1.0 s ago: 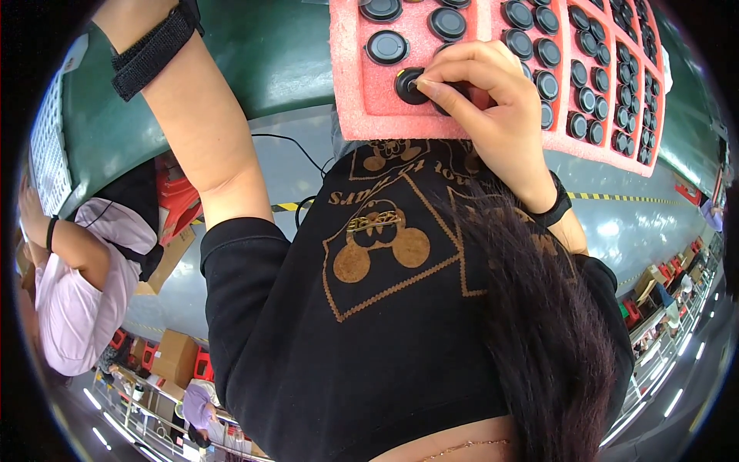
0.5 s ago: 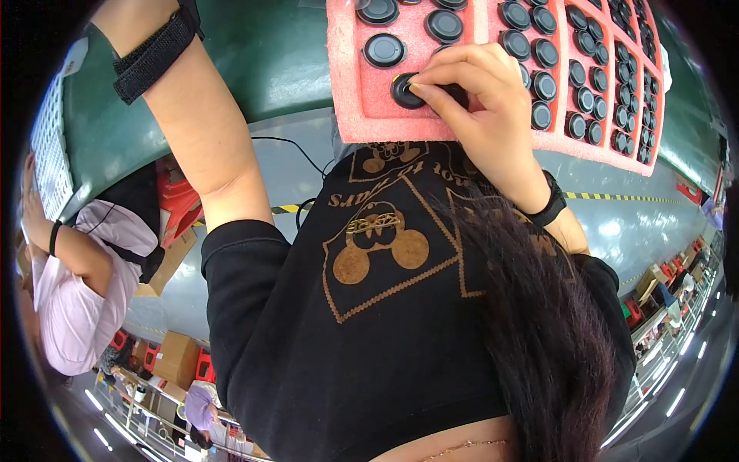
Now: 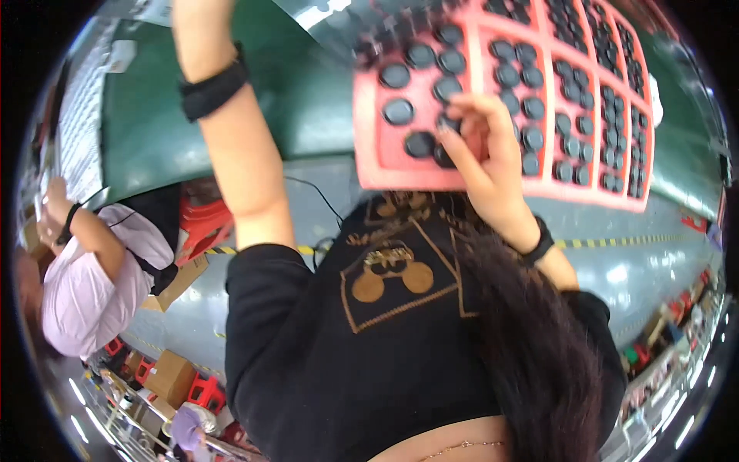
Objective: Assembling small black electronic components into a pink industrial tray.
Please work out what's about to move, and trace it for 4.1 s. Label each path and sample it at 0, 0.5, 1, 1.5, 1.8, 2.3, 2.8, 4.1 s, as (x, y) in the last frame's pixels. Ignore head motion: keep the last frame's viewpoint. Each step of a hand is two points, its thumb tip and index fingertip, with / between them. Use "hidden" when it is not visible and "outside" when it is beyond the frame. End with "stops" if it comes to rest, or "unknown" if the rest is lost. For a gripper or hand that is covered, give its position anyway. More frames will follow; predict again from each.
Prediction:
pink foam tray of black components: (550, 55) (550, 55) (550, 55) (550, 55) (550, 55) (550, 55) (551, 68) (564, 71)
clear plastic sheet with small black parts: (375, 29) outside (259, 23) (266, 0) (270, 9) stops
small round black component: (419, 144) (419, 144) (419, 144) (419, 144) (419, 144) (419, 144) (419, 144) (419, 187)
right hand: (443, 138)/(455, 101) (575, 202)/(566, 156) (629, 148)/(620, 113) (639, 161)/(643, 144) (651, 188)/(656, 180) (659, 202)/(662, 197) (637, 186)/(633, 180) (611, 197)/(619, 179)

